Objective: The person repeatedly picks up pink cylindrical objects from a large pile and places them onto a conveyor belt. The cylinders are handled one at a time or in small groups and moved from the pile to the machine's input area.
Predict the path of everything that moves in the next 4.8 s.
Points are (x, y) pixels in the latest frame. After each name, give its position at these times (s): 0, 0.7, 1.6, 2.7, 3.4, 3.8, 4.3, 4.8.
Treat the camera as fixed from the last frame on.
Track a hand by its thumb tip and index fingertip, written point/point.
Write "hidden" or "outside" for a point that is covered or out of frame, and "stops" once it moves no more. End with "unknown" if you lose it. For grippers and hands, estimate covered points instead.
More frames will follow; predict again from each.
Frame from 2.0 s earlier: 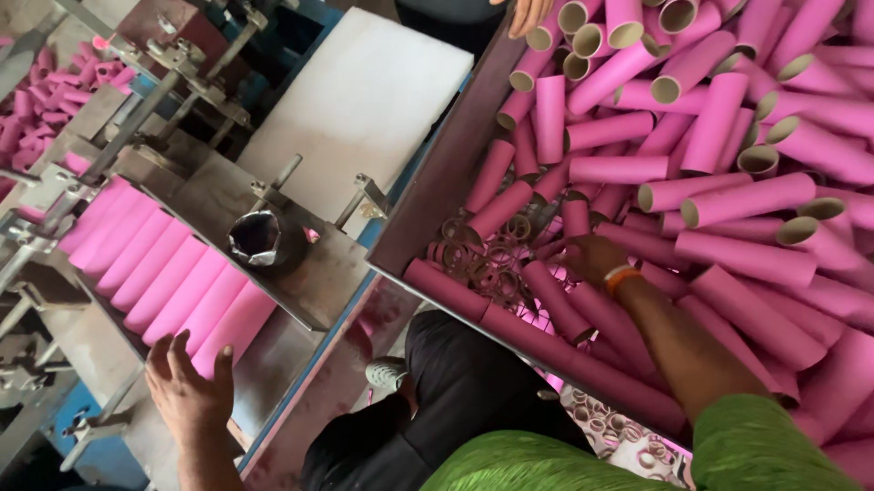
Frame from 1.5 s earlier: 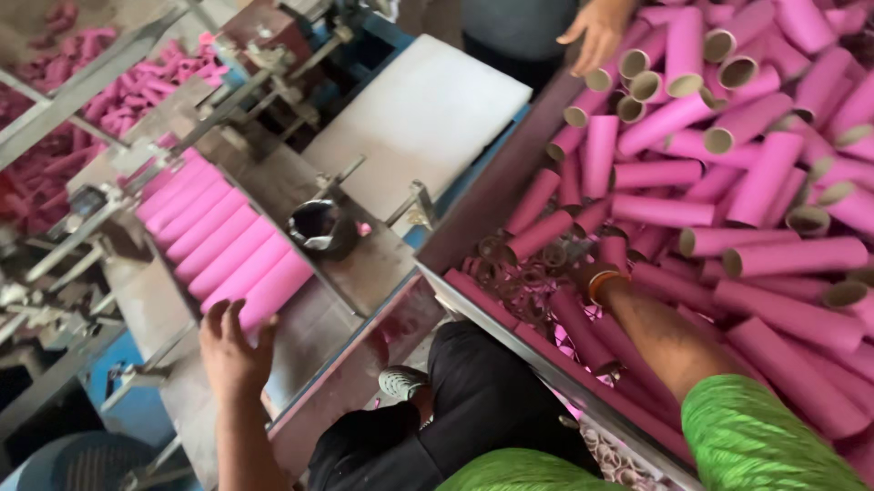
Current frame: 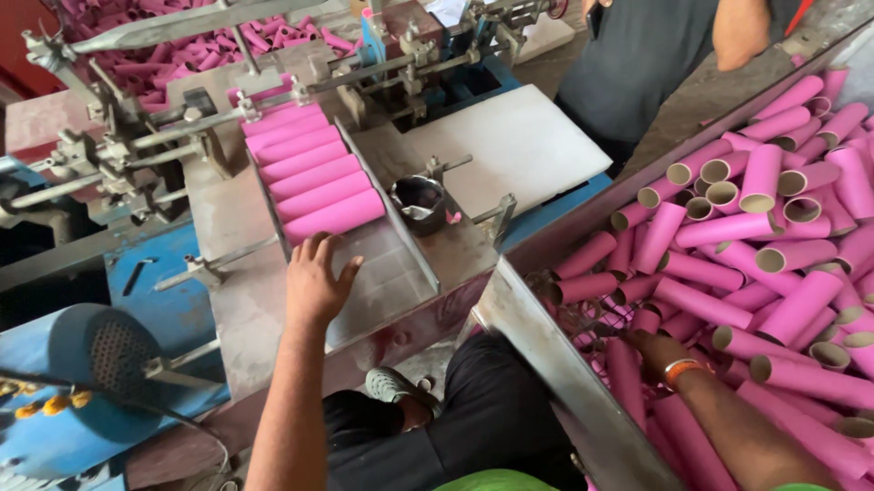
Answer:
pink cardboard tube: hidden (631, 224) (369, 228) (333, 178) stops
pink cardboard tube: hidden (640, 269) (386, 250) (352, 199) stops
pink cardboard tube: hidden hidden hidden hidden (524, 210) (371, 238) (353, 224) (337, 202)
pink cardboard tube: hidden hidden hidden hidden (541, 251) (389, 265) (375, 254) (353, 221)
left hand: (359, 261)/(336, 240) (362, 264)/(339, 239) (373, 283)/(349, 239) (361, 270)/(337, 246) (365, 268)/(336, 229) (374, 298)/(360, 251) (373, 272)/(348, 235) (368, 277)/(351, 251)
right hand: (634, 361)/(612, 332) (688, 257)/(669, 241) (560, 260)/(556, 248) (562, 335)/(557, 327) (587, 208)/(589, 183) (425, 241)/(435, 239) (608, 300)/(619, 276) (575, 261)/(587, 236)

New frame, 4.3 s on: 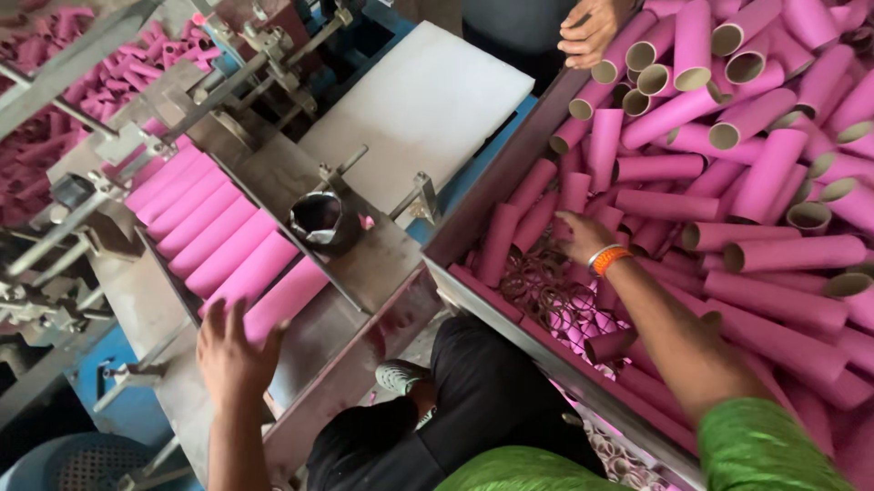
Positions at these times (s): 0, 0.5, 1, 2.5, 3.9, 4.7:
pink cardboard tube: (254, 276) (226, 261) stops
pink cardboard tube: (287, 299) (247, 276) stops
pink cardboard tube: hidden hidden hidden (255, 288) (196, 263) (196, 263)
pink cardboard tube: hidden hidden hidden (278, 309) (218, 285) (218, 285)
pink cardboard tube: hidden hidden hidden hidden (584, 178) (258, 285)
pink cardboard tube: hidden hidden hidden hidden (580, 210) (289, 302)
left hand: (285, 323)/(242, 297) (284, 329)/(252, 312) (286, 327)/(256, 306) (274, 336)/(230, 306) (269, 341)/(226, 325) (291, 344)/(240, 310)
right hand: (551, 240)/(555, 210) (513, 207)/(515, 178) (577, 229)/(571, 220) (619, 271)/(630, 252) (636, 197)/(622, 189) (498, 225)/(490, 200)

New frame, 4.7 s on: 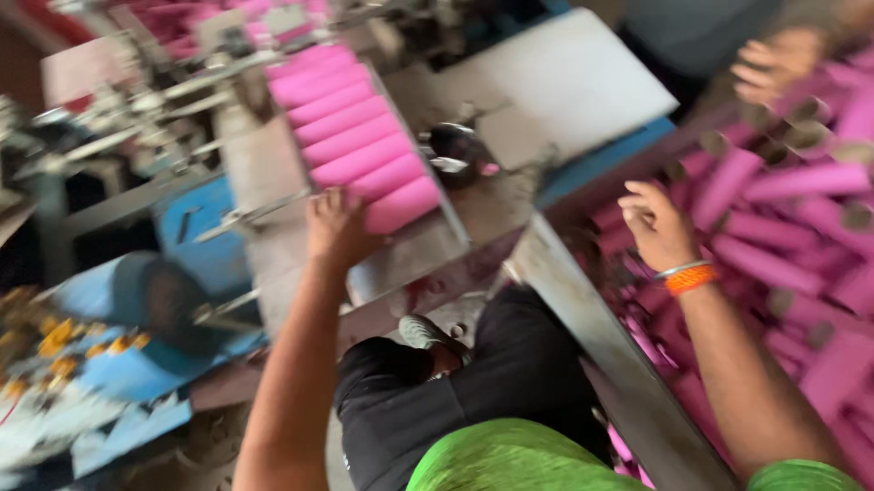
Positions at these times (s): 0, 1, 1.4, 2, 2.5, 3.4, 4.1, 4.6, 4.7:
pink cardboard tube: (382, 180) (356, 141) stops
pink cardboard tube: (399, 207) (391, 202) (365, 150) stops
pink cardboard tube: hidden hidden (665, 291) (399, 193) (387, 193) (357, 143) stops
pink cardboard tube: hidden hidden (677, 334) (418, 229) (406, 224) (382, 205) (367, 156) stops
pink cardboard tube: hidden hidden hidden hidden hidden hidden (770, 223) (403, 207) (405, 209)
pink cardboard tube: hidden hidden hidden hidden hidden hidden (738, 253) (421, 233) (421, 235)
left hand: (389, 243)/(359, 195) (371, 229)/(349, 209) (376, 222)/(350, 203) (410, 262)/(380, 206) (401, 251)/(383, 209) (377, 227)/(352, 205) (400, 229)/(374, 194) (409, 263)/(383, 207) (407, 264)/(387, 215)
right hand: (624, 213)/(626, 187) (666, 286)/(682, 264) (691, 291)/(693, 284) (436, 173)/(449, 190) (723, 240)/(713, 242) (723, 353)/(733, 351) (818, 262)/(806, 240) (467, 201)/(435, 178) (484, 197)/(455, 187)

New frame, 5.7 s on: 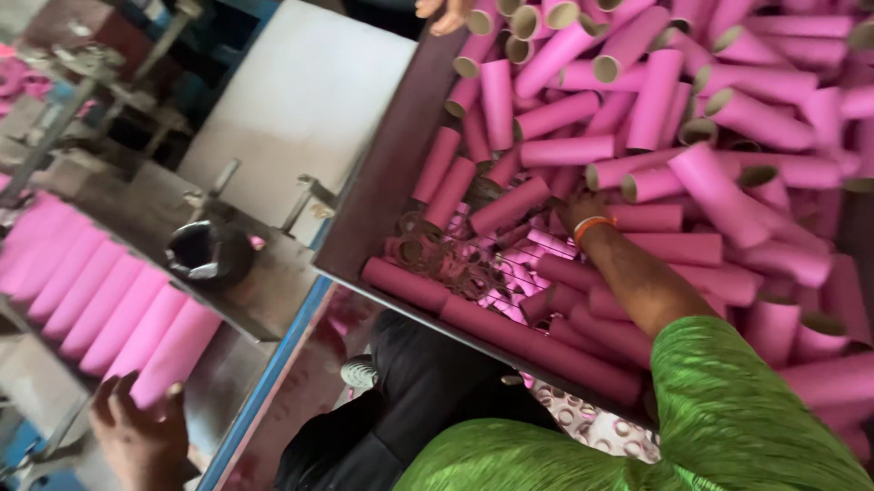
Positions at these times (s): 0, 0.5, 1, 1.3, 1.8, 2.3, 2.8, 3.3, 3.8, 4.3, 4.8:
pink cardboard tube: (175, 352) (135, 336) stops
pink cardboard tube: hidden hidden (440, 131) (224, 320) (195, 330) (178, 331) (117, 317) stops
pink cardboard tube: hidden hidden (496, 215) (313, 352) (216, 366) (206, 354) (178, 350) (143, 338) stops
pink cardboard tube: hidden hidden hidden hidden hidden hidden hidden hidden (540, 233) (226, 270) (182, 334)
pink cardboard tube: hidden hidden hidden hidden hidden hidden hidden hidden (573, 238) (259, 307) (214, 350)
left hand: (180, 383)/(137, 382) (188, 379)/(138, 368) (169, 381)/(114, 371) (217, 382)/(137, 351) (187, 368)/(147, 347) (200, 393)/(161, 369) (189, 380)/(147, 380) (208, 375)/(167, 359) (185, 392)/(136, 379) (169, 418)/(97, 396) (225, 390)/(170, 354)
right hand: (561, 210)/(558, 198) (558, 232)/(558, 217) (486, 139)/(492, 129) (255, 271)/(256, 270) (210, 304)/(210, 290) (471, 216)/(474, 201) (560, 272)/(552, 249) (546, 257)/(550, 247) (535, 202)/(529, 185) (242, 242)/(251, 235) (332, 223)/(348, 218)

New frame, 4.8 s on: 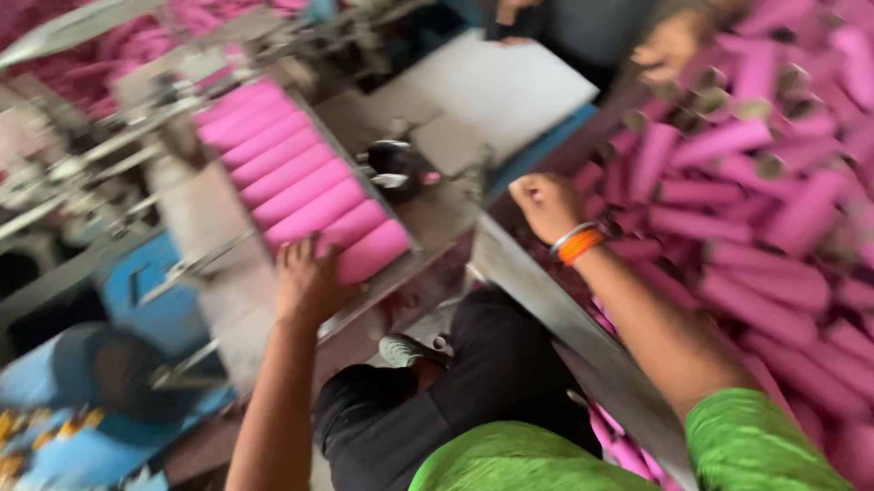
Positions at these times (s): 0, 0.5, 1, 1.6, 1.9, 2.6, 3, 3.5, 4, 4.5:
pink cardboard tube: (341, 232) (328, 230) (304, 194) stops
pink cardboard tube: (369, 254) (353, 251) (348, 236) (321, 208) stops
pink cardboard tube: hidden hidden hidden (662, 243) (566, 160) (349, 236) (327, 230) (334, 216) (297, 191) (297, 191)
pink cardboard tube: hidden hidden hidden (643, 270) (565, 209) (369, 258) (363, 244) (371, 231) (339, 213) (339, 213)
left hand: (363, 291)/(335, 242) (339, 255)/(306, 235) (344, 264)/(319, 238) (347, 260)/(315, 235) (353, 262)/(312, 231) (377, 287)/(344, 229) (369, 274)/(352, 221) (342, 248)/(297, 217) (333, 253)/(298, 225) (325, 257)/(292, 236)
right hand: (514, 188)/(522, 190) (659, 293)/(664, 269) (689, 345)/(700, 300) (679, 260)/(686, 245) (616, 194)/(624, 147) (405, 217)/(372, 204) (634, 231)/(632, 212) (587, 282)/(592, 258) (568, 238)/(570, 234) (649, 143)/(666, 105)

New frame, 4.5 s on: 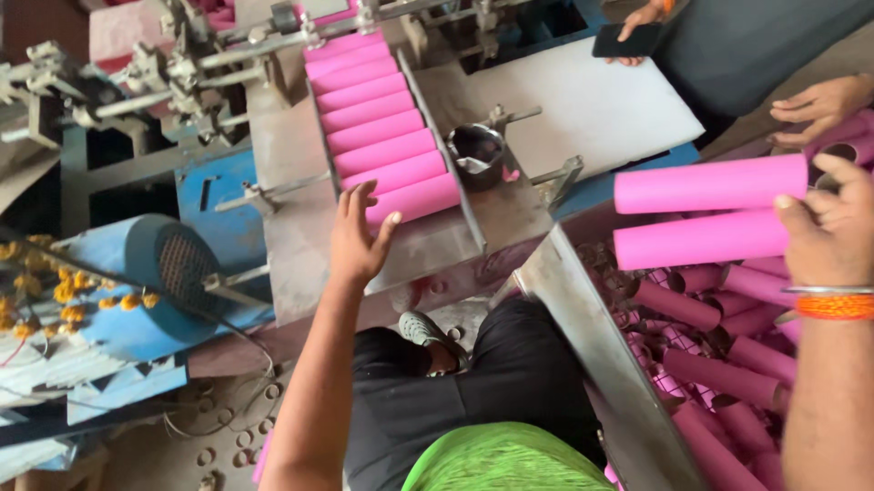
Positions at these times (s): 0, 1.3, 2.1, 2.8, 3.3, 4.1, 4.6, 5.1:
pink cardboard tube: (710, 184) (406, 186) (389, 157) stops
pink cardboard tube: (702, 239) (418, 213) (398, 204) (405, 177) stops
pink cardboard tube: hidden hidden hidden (765, 275) (472, 194) (397, 200) (397, 188) (397, 188)
pink cardboard tube: hidden hidden hidden (746, 310) (484, 234) (418, 230) (411, 219) (405, 209)
pink cardboard tube: hidden (846, 358) (846, 358) (846, 358) (846, 358) (846, 358) (846, 358) (829, 352)
pink cardboard tube: hidden hidden hidden hidden hidden hidden (760, 401) (765, 369)
left hand: (398, 215)/(373, 185) (405, 227)/(384, 183) (371, 215)/(360, 201) (399, 220)/(376, 192) (391, 223)/(383, 196) (389, 244)/(366, 211) unknown
right hand: (765, 206)/(800, 172) (729, 319)/(740, 315) (723, 346)/(747, 331) (824, 303)/(842, 295) (530, 188)/(535, 167) (743, 364)/(758, 354) (813, 416)/(851, 416) (830, 379)/outside

